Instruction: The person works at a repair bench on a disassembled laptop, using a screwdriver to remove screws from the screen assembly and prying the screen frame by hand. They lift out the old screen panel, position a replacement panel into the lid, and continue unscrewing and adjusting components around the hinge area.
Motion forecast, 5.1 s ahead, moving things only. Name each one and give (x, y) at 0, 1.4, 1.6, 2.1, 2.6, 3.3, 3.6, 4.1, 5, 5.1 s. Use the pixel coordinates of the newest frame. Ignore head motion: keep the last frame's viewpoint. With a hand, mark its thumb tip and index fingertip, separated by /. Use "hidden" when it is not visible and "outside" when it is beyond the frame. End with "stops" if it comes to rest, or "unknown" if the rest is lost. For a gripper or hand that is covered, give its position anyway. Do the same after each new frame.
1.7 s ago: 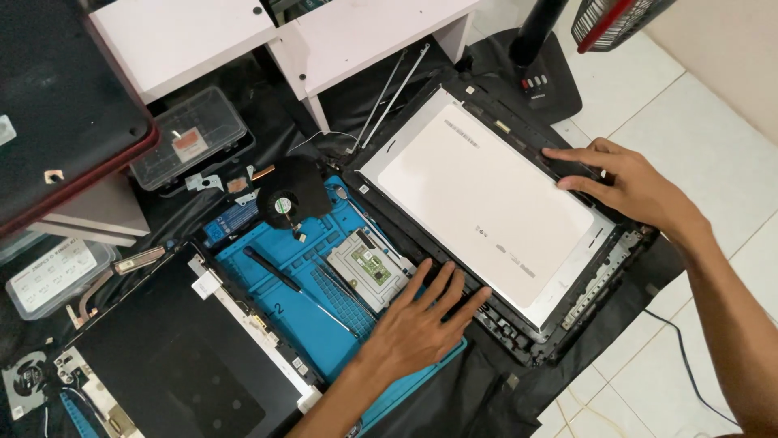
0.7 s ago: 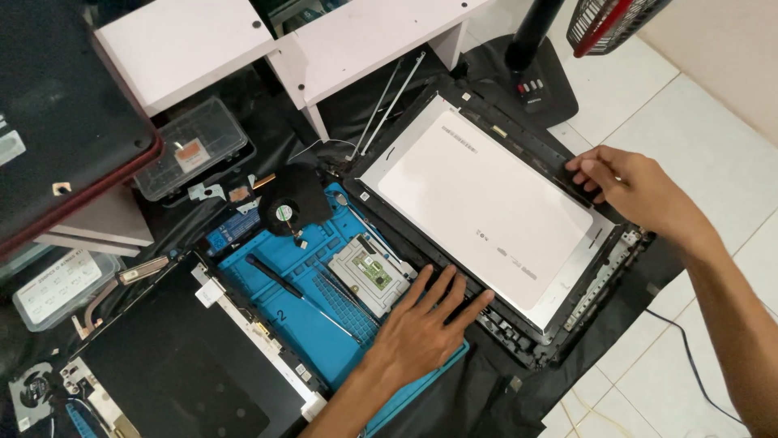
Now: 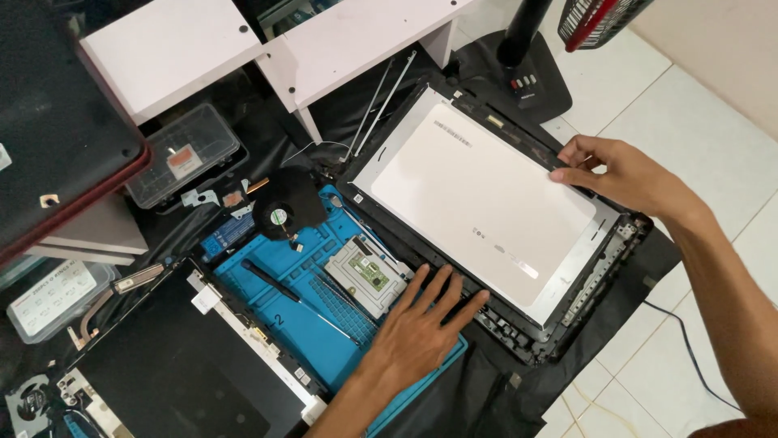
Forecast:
black laptop lid with metal hinge brackets: (186, 375) (186, 375) (186, 375) (186, 375) outside outside (172, 427) (152, 427) outside outside
long dark tweezers: (349, 293) (349, 293) (326, 283) (332, 268) (219, 300) (290, 327) (298, 316) (299, 302) (334, 265) (336, 268)
left hand: (457, 332)/(484, 291) (201, 393)/(186, 345) outside outside (23, 431)/(33, 435) (21, 425)/outside outside/(41, 412) (73, 419)/(11, 366) (161, 408)/(160, 380) (166, 406)/(161, 382)
right hand: (554, 179)/(565, 177) (348, 303)/(340, 284) (313, 313)/(305, 293) (313, 309)/(314, 280) (195, 348)/(187, 326) (268, 358)/(243, 350) (277, 344)/(255, 329) (275, 329)/(257, 309) (298, 290)/(290, 273) (293, 292)/(284, 278)

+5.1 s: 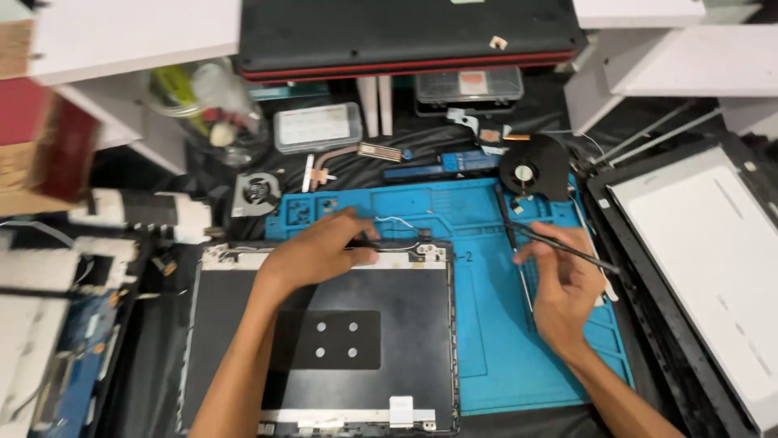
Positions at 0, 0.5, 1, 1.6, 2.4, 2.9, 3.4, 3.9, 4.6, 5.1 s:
black laptop lid with metal hinge brackets: (322, 338) (335, 304) (340, 303) (336, 306) (333, 314) (334, 316) (332, 315) (333, 317) (338, 327) (338, 327)
long dark tweezers: (564, 248) (511, 232) (511, 231) (503, 234) (517, 227) (515, 228) (511, 229) (511, 259) (484, 283) (499, 298)
left hand: (373, 258)/(373, 238) (428, 243)/(423, 228) (426, 243)/(429, 228) (422, 243)/(432, 228) (391, 281)/(432, 253) (381, 291)/(430, 253) (383, 286)/(429, 253) (382, 286)/(428, 252) (313, 203)/(315, 182) (304, 314)/(317, 302)
right hand: (542, 242)/(538, 225) (510, 233)/(515, 225) (506, 231)/(512, 225) (504, 234)/(506, 229) (511, 228)/(517, 219) (508, 230)/(513, 220) (503, 233)/(509, 222) (488, 262)/(500, 246) (469, 282)/(478, 272) (479, 296)/(496, 285)

